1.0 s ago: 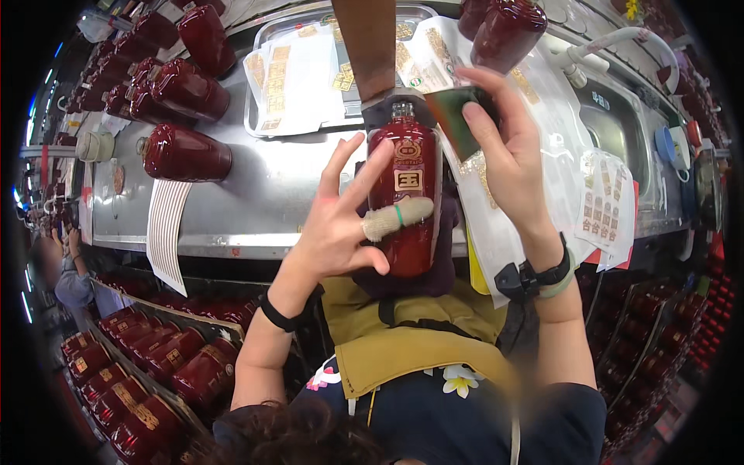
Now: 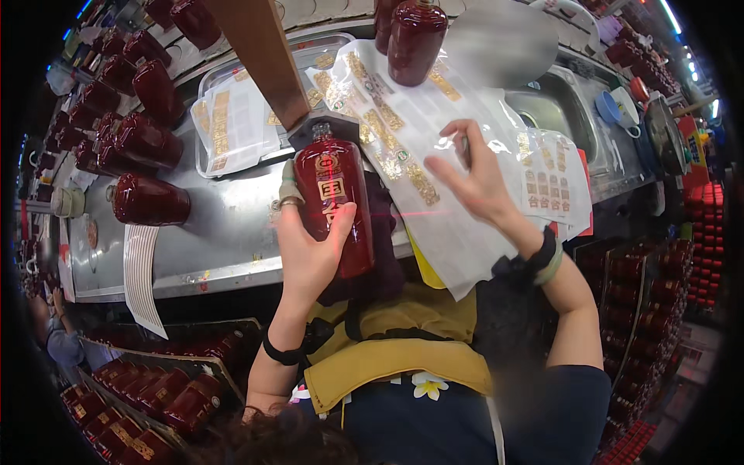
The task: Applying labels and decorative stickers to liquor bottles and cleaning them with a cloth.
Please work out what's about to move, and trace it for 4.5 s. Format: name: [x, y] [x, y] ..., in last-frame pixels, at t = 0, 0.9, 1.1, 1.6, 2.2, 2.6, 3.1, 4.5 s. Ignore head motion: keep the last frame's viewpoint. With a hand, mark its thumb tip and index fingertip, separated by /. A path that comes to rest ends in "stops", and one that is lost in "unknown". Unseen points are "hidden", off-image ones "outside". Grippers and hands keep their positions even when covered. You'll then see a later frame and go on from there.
gold label strip with green emblem: [443, 85] [443, 85] [443, 85] [439, 74] [443, 73] [478, 88] [499, 98] [430, 203]
left hand: [351, 204]/[315, 168] [344, 212]/[304, 169] [343, 207]/[291, 165] [441, 13]/outside [422, 2]/outside [427, 11]/[415, 3] [459, 45]/outside [412, 159]/[423, 124]
right hand: [433, 160]/[443, 140] [472, 115]/[443, 92] [471, 110]/[452, 96] [436, 90]/[429, 81] [444, 94]/[438, 81] [490, 108]/[491, 105] [494, 99]/[500, 97] [422, 163]/[408, 157]

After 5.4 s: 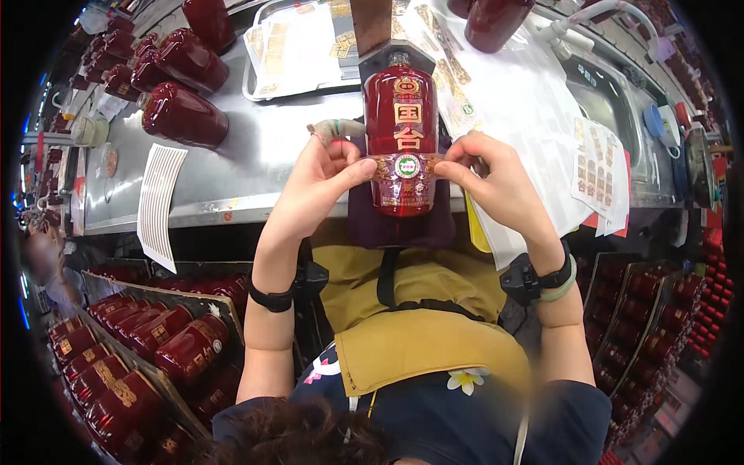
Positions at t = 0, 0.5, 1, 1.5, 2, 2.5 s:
dark green squeegee card: [479, 166] [474, 169] [474, 169] [474, 170] [473, 170] [474, 126]
left hand: [371, 164]/[361, 138] [370, 170]/[359, 139] [371, 169]/[359, 140] [372, 168]/[360, 141] [374, 169]/[358, 136] [411, 177]/[360, 113]
right hand: [439, 171]/[450, 168] [435, 168]/[440, 170] [437, 165]/[439, 167] [436, 166]/[441, 170] [434, 167]/[441, 171] [480, 123]/[469, 99]

